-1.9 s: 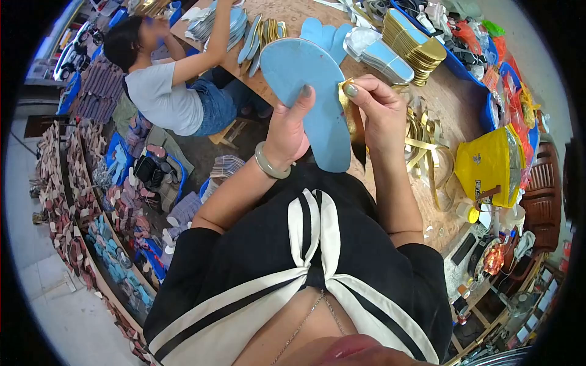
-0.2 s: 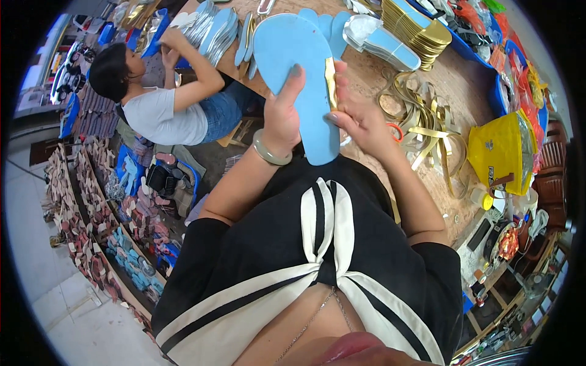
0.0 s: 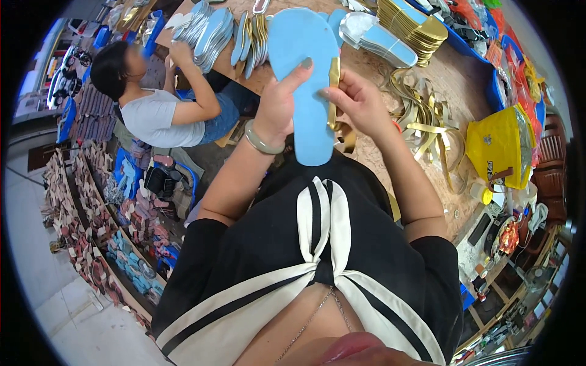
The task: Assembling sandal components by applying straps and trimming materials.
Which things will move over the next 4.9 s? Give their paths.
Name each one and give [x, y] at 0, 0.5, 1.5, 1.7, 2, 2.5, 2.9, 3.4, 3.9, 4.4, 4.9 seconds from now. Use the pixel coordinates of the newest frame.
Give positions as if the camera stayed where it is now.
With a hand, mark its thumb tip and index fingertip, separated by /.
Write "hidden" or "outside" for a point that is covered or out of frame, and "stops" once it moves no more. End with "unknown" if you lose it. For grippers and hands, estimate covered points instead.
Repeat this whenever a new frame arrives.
light blue insole: [309, 82] [261, 72] [257, 80] [271, 93] [274, 89] [276, 108] [270, 84] [268, 103] [249, 115] [247, 103] [236, 104]
gold trim strip: [334, 90] [293, 68] [288, 74] [306, 89] [313, 70] [307, 53] [262, 22] [258, 48] [234, 55] [221, 45] [214, 49]
left hand: [307, 61]/[323, 53] [294, 81]/[304, 67] [304, 110]/[306, 100] [301, 118]/[295, 102] [299, 88]/[290, 86] [307, 87]/[315, 76] [272, 53]/[286, 45] [275, 76]/[271, 59] [249, 82]/[245, 68] [250, 91]/[262, 74] [240, 92]/[254, 81]
right hand: [327, 87]/[321, 91] [323, 84]/[314, 74] [323, 112]/[325, 106] [322, 101]/[326, 96] [317, 61]/[310, 50] [342, 46]/[347, 28] [310, 42]/[306, 29] [288, 87]/[285, 79] [284, 106]/[281, 100] [282, 85]/[276, 83] [296, 108]/[293, 101]

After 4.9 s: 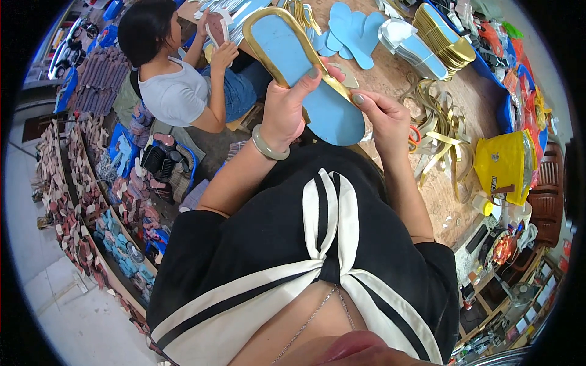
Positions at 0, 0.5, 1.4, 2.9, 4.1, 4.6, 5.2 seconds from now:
light blue insole: [307, 81] [318, 83] [326, 92] [331, 161] [338, 112] [355, 98] [372, 75]
gold trim strip: [288, 18] [319, 25] [327, 44] [338, 168] [334, 71] [359, 58] [391, 62]
orange-handled scissors: [412, 137] [412, 137] [412, 137] [388, 164] hidden [413, 139] [413, 139]
left hand: [317, 70]/[329, 62] [332, 82]/[334, 77] [333, 96]/[344, 88] [337, 154]/[339, 130] [347, 123]/[357, 98] [358, 99]/[383, 97] [370, 84]/[385, 89]
right hand: [357, 99]/[353, 91] [338, 99]/[338, 101] [388, 112]/[386, 105] [376, 182]/[365, 155] [393, 123]/[392, 112] [388, 118]/[392, 114] [397, 117]/[398, 110]

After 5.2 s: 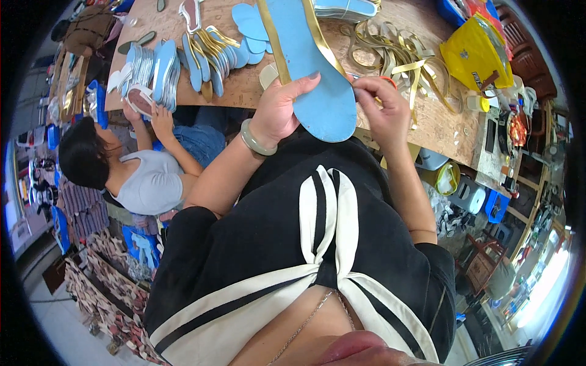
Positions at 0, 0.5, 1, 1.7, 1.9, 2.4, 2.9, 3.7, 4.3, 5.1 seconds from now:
light blue insole: [309, 64] [317, 68] [315, 68] [348, 89] [349, 95] [354, 98] [342, 102] [403, 119] [426, 125] [397, 93]
gold trim strip: [319, 38] [333, 31] [321, 27] [366, 67] [369, 74] [375, 75] [361, 72] [429, 100] [441, 111] [409, 82]
left hand: [313, 75]/[330, 68] [311, 88]/[323, 85] [308, 62]/[328, 56] unknown
right hand: [358, 89]/[355, 82] [328, 100]/[328, 87] [336, 92]/[329, 85] [376, 107]/[360, 105] [370, 117]/[358, 120] [386, 125]/[363, 128] [357, 137]/[350, 135] [440, 108]/[424, 105] [461, 100]/[448, 90] [470, 104]/[484, 103]

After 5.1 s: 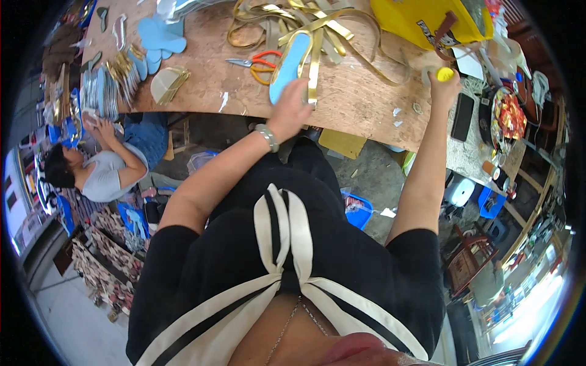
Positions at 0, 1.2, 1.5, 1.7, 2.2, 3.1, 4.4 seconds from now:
small white glue jar: [436, 76] [352, 96] [353, 94] [353, 96] [351, 91] [353, 95] [363, 89]
yellow jar lid: [445, 75] [355, 92] [357, 89] [355, 91] [353, 87] [355, 93] [395, 110]
left hand: [312, 105]/[308, 82] [362, 106]/[358, 80] [364, 105]/[359, 77] [362, 108]/[357, 79] [359, 106]/[353, 78] [360, 106]/[355, 79] [330, 78]/[325, 54]
right hand: [429, 71]/[454, 70] [360, 105]/[350, 85] [355, 98]/[369, 80] [352, 102]/[350, 78] [348, 87]/[358, 63] [364, 101]/[348, 87] [395, 117]/[401, 98]

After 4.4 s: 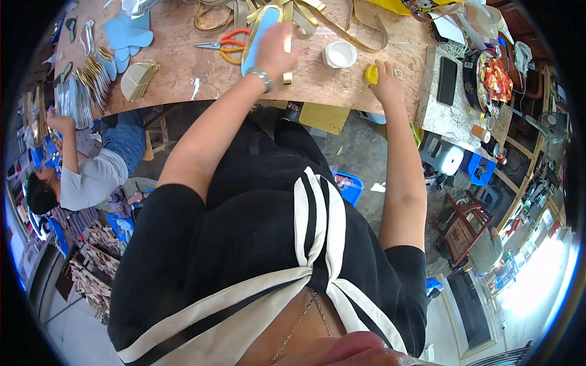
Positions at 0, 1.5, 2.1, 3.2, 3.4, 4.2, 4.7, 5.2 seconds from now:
light blue insole: [258, 38] [256, 36] [161, 63] [166, 85] [156, 80] [143, 82] [148, 93] [147, 92]
gold trim strip: [278, 15] [281, 14] [157, 12] [147, 42] [137, 40] [128, 51] [124, 56] [128, 60]
left hand: [301, 48]/[292, 25] [228, 52]/[246, 40] [132, 60]/[176, 30] [150, 85]/[161, 76] [142, 82]/[155, 70] [104, 82]/[138, 62] [118, 86]/[150, 75] [110, 91]/[144, 72]
right hand: [374, 82]/[378, 62] [326, 64]/[332, 59] [183, 75]/outside [182, 89]/[146, 73] [181, 90]/[143, 75] [184, 122]/[151, 99] [180, 132]/[160, 109] [171, 138]/[144, 125]

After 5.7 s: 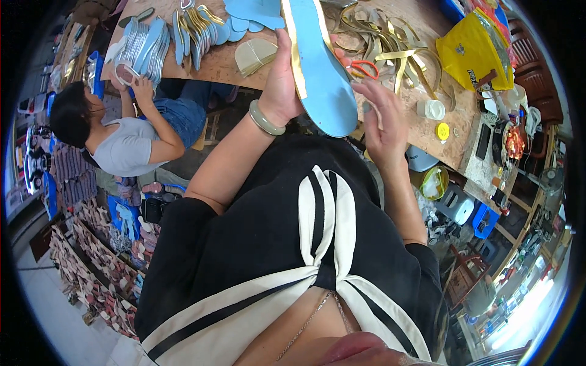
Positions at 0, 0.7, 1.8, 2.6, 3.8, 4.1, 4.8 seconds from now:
light blue insole: [317, 64] [242, 53] [350, 73] [353, 60] [196, 22] [187, 34] [211, 14]
gold trim strip: [325, 32] [254, 22] [361, 37] [371, 24] [204, 11] [196, 24] [220, 9]
left hand: [275, 30]/[338, 37] [225, 32]/[287, 30] [301, 16]/[363, 28] [339, 30]/[348, 39] [190, 35]/[191, 35] [187, 45]/[185, 46] [280, 59]/[284, 44]
right hand: [369, 107]/[365, 80] [338, 75]/[340, 41] [353, 81]/[341, 90] [352, 32]/[343, 47] [329, 80]/[329, 79] [330, 84]/[329, 82] [392, 60]/[391, 55]

